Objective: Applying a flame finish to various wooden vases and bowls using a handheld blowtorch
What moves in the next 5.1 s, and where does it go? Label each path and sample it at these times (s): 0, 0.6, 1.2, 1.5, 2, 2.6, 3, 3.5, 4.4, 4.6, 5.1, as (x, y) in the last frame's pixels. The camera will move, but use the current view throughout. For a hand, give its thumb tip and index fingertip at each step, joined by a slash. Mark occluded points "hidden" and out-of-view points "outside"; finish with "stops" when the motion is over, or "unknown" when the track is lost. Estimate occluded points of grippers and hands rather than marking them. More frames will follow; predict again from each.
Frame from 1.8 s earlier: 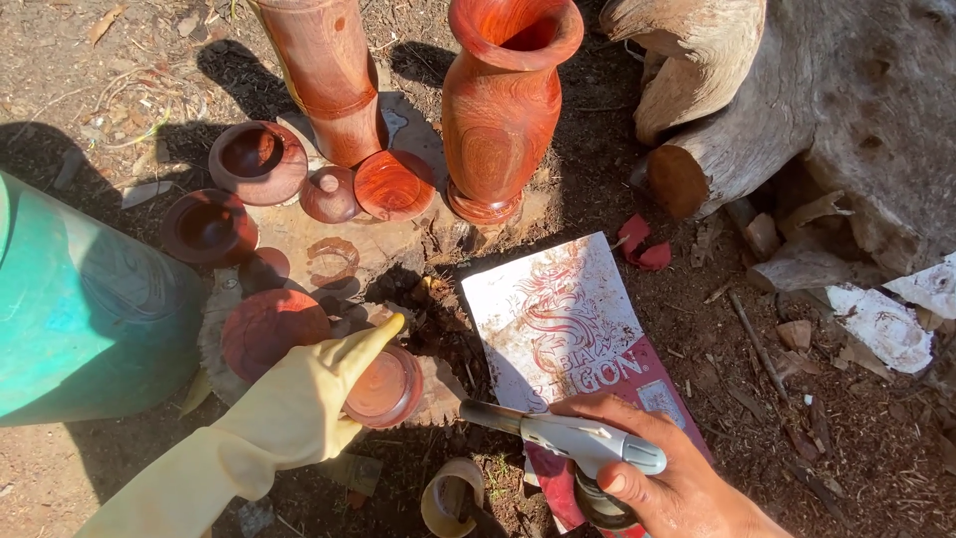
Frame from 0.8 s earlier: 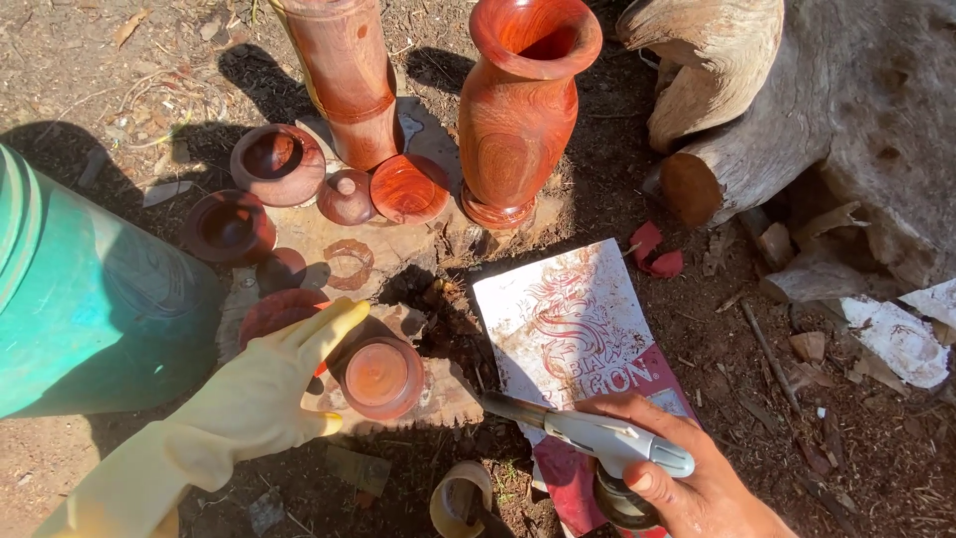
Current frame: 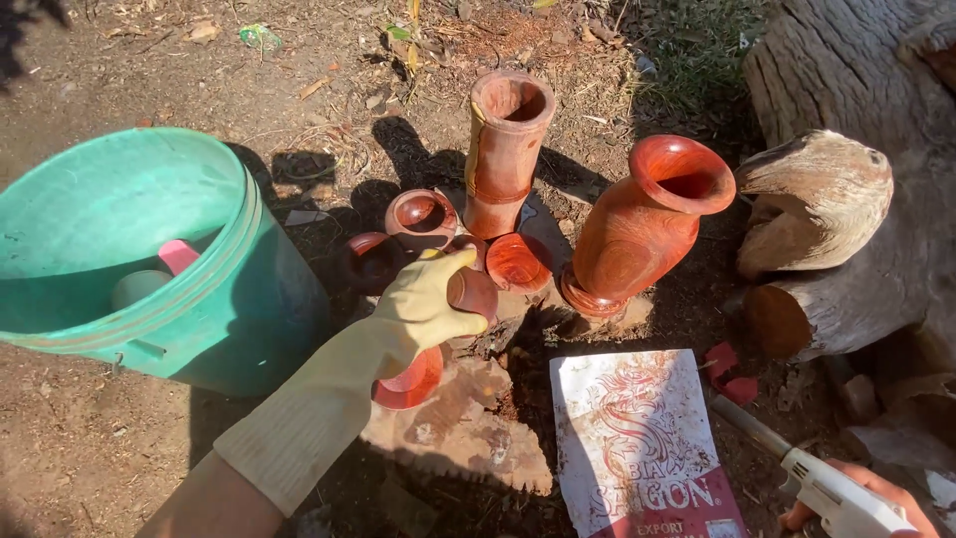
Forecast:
handheld gas blowtorch: (839, 496) (815, 491) (796, 484) (794, 514) (800, 526) outside outside (644, 532) (758, 510) (840, 522) (792, 524)
small round wooden pot with flat base: (472, 296) (459, 310) stops
wide reddish wooden saucer: (406, 375) (397, 369) (347, 367) (372, 389) (392, 370) stops
left hand: (482, 327)/(470, 246) (375, 363)/(356, 375) (356, 342)/(341, 352) (404, 334)/(385, 333) (389, 349)/(405, 330) (420, 354)/(431, 351) (404, 338)/(406, 328) (410, 342)/(422, 322) (449, 466)/(484, 431) (434, 452)/(447, 455) (479, 443)/(455, 437)
right hand: (845, 523)/(808, 459) (818, 512)/(802, 467) (797, 515)/(774, 458) (852, 529)/(763, 469) outside/(772, 482) outside/(659, 509) outside/(634, 512) outside/(618, 500) (784, 527)/(734, 474) outside/(823, 492) outside/(775, 481)

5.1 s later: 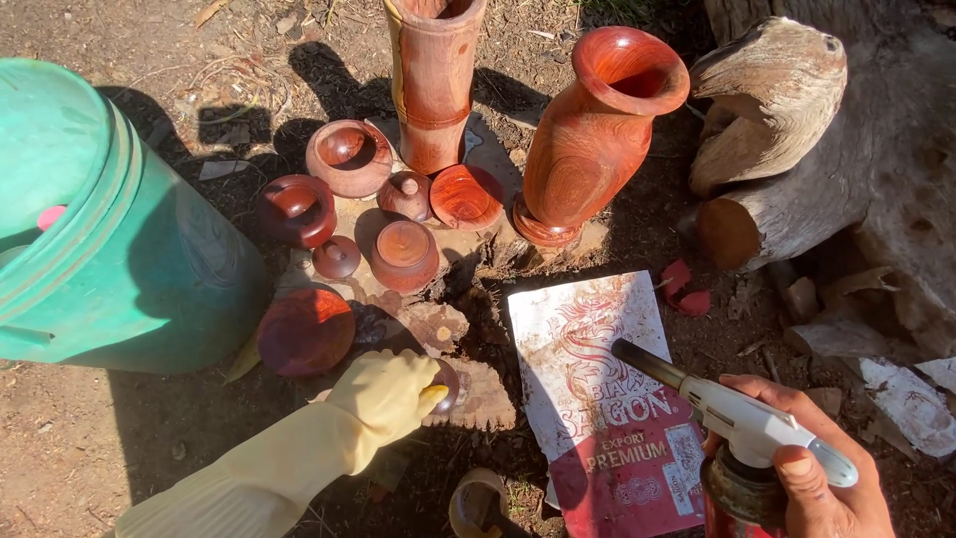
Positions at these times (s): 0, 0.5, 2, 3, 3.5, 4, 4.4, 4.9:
handheld gas blowtorch: (745, 426) (619, 459) (722, 431) (635, 445) (650, 446) (636, 430) (815, 410) (745, 439)
small wooden lid with knob: (441, 387) (433, 386) (455, 381) (460, 375) (460, 375) (460, 375) (465, 377) (441, 338)
left hand: (440, 389)/(417, 385) (365, 308)/(352, 335) (447, 401)/(410, 385) (399, 328)/(363, 346) (393, 325)/(376, 330) (391, 305)/(374, 331) (469, 395)/(462, 346) (407, 328)/(427, 318)
right hand: (781, 436)/(730, 387) (632, 490)/(593, 423) (752, 451)/(697, 394) (646, 459)/(603, 416) (660, 459)/(614, 416) (655, 452)/(599, 405) (872, 422)/(793, 375) (804, 454)/(705, 396)

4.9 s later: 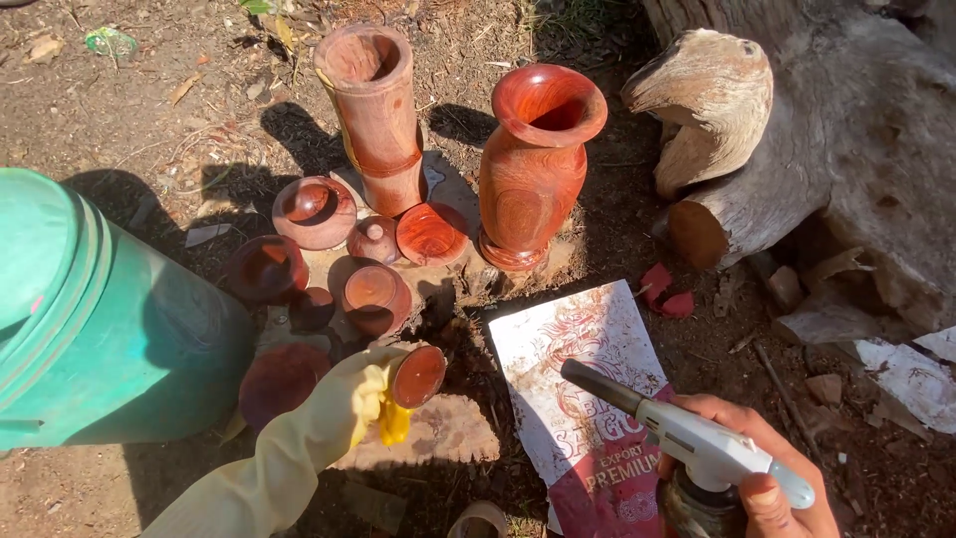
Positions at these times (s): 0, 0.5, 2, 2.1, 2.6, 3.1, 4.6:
handheld gas blowtorch: (707, 447) (671, 487) (682, 497) (675, 498) (803, 414) (759, 418) (598, 481)
small wooden lid with knob: (418, 375) (416, 373) (397, 351) (396, 351) (386, 402) (388, 402) (358, 328)
small wooden lid with knob: (311, 308) (311, 308) (311, 308) (311, 308) (311, 308) (326, 308) (404, 418)
left hand: (385, 369)/(405, 356) (384, 368)/(404, 353) (367, 359)/(381, 337) (364, 359)/(377, 336) (378, 417)/(380, 376) (310, 332)/(323, 288) (295, 379)/(331, 360)
right hand: (754, 458)/(671, 405) (708, 513)/(638, 448) (662, 507)/(639, 455) (668, 511)/(641, 456) (786, 441)/(751, 403) (745, 449)/(719, 387) (594, 506)/(571, 452)

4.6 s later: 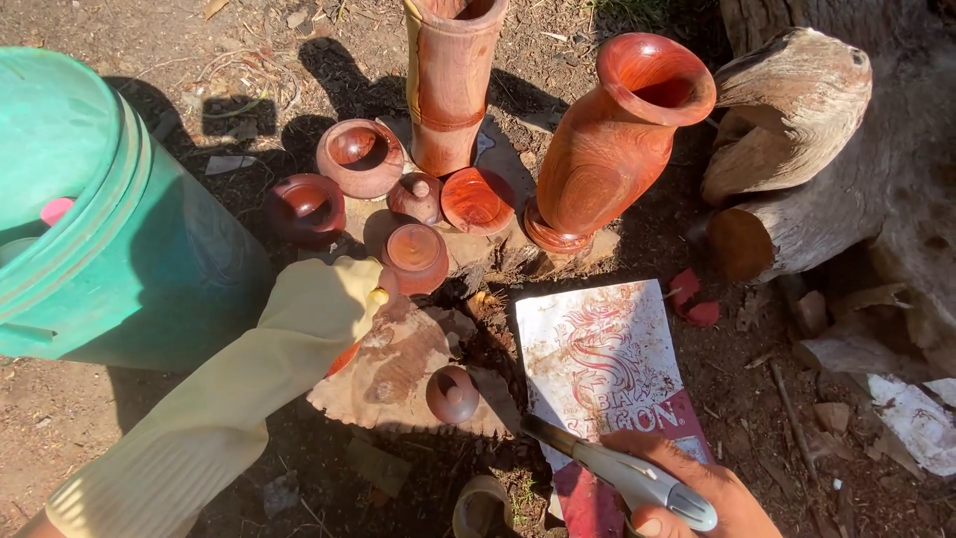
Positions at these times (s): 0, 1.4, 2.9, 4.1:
handheld gas blowtorch: (633, 478) (701, 465) (707, 442) (626, 421)
small wooden lid with knob: (385, 287) (351, 275) stops
small wooden lid with knob: (451, 393) (451, 393) (450, 393) (432, 384)
left hand: (319, 329)/(355, 316) (372, 361)/(420, 355) (449, 364)/(430, 393) (378, 350)/(369, 362)
right hand: (634, 502)/(602, 444) (713, 493)/(673, 424) (731, 457)/(677, 403) (636, 432)/(602, 393)

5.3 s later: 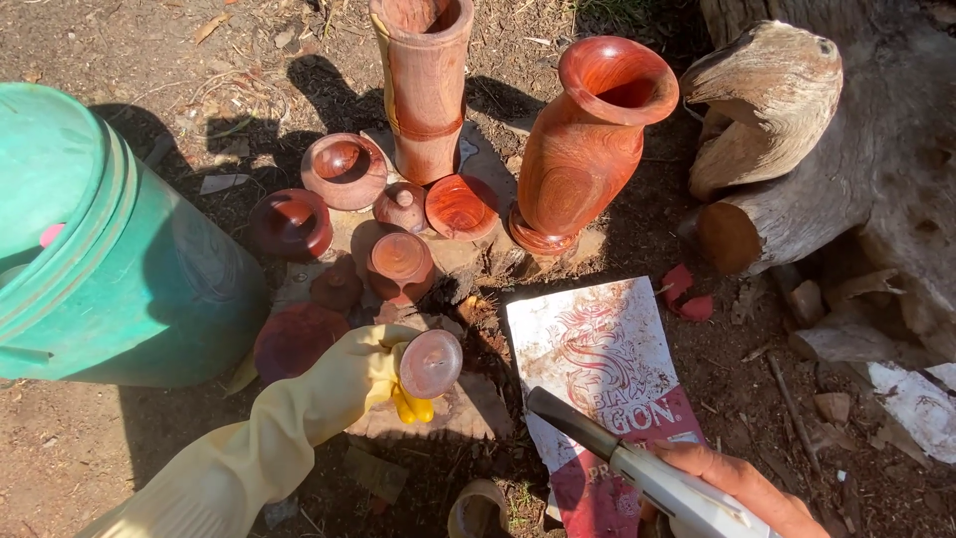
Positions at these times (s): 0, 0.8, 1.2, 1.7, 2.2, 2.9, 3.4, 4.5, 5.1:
handheld gas blowtorch: (687, 498) (658, 516) (698, 498) (771, 421) (788, 440) (694, 467) (637, 456) (582, 399) (558, 451)
wide reddish wooden saucer: (299, 342) (299, 342) (299, 342) (299, 342) (299, 342) (302, 345) (307, 276) (288, 277) (288, 277)
small wooden lid with knob: (430, 363) (433, 357) (430, 361) (375, 371) stops
dark red wooden bowl: (291, 224) (291, 224) (291, 224) (291, 224) (291, 233) (418, 400) stops
left hand: (389, 344)/(421, 334) (391, 360)/(432, 335) (398, 360)/(426, 338) (367, 311)/(346, 322) (296, 263)/(287, 273) (308, 390)/(291, 312) (307, 313)/(294, 269) (271, 295)/(283, 278) (278, 298)/(289, 279)
right hand: (671, 530)/(661, 450) outside/(638, 470) (686, 524)/(672, 454) (765, 457)/(747, 392) (793, 473)/(767, 398) (701, 486)/(645, 418) (640, 486)/(605, 417) (576, 422)/(548, 371) (552, 498)/(528, 413)

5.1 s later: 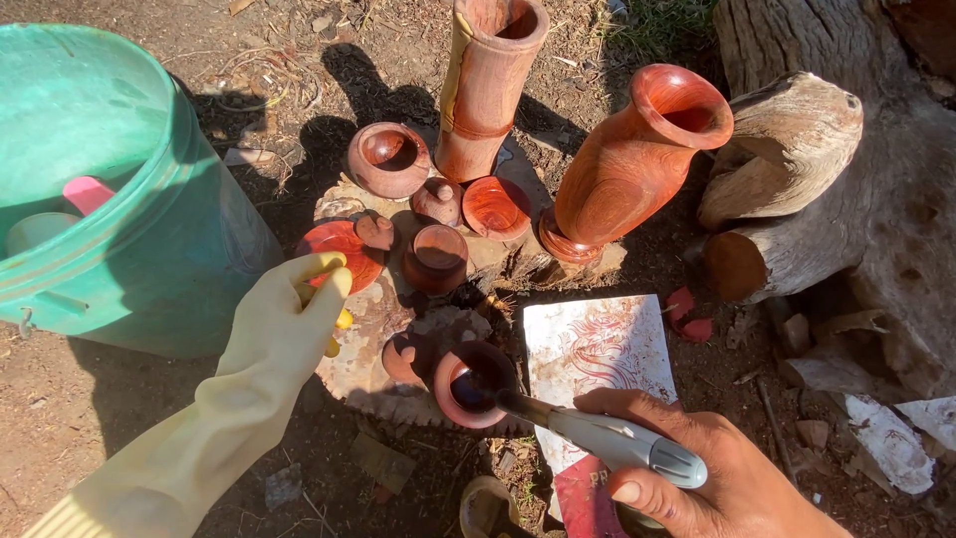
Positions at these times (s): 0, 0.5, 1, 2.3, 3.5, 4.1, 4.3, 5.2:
handheld gas blowtorch: (615, 444) (635, 485) (672, 470) (671, 396) (597, 407) (610, 438) (585, 433) (785, 396)
small wooden lid with knob: (408, 357) (408, 357) (387, 333) (348, 316) stops
dark red wooden bowl: (474, 384) (474, 384) (474, 384) (474, 384) (488, 359) (494, 380) (494, 380) (468, 362)
left hand: (337, 276)/(339, 259) (364, 325)/(373, 304) (359, 346)/(353, 351) (436, 396)/(424, 414) (467, 328)/(443, 321) (390, 298)/(392, 288) (407, 302)/(411, 293) (432, 380)/(441, 364)
right hand: (619, 485)/(578, 408) (632, 513)/(595, 449) (668, 511)/(619, 434) (676, 414)/(628, 370) (594, 432)/(571, 382) (611, 465)/(576, 411) (579, 460)/(556, 410) (825, 398)/(749, 364)

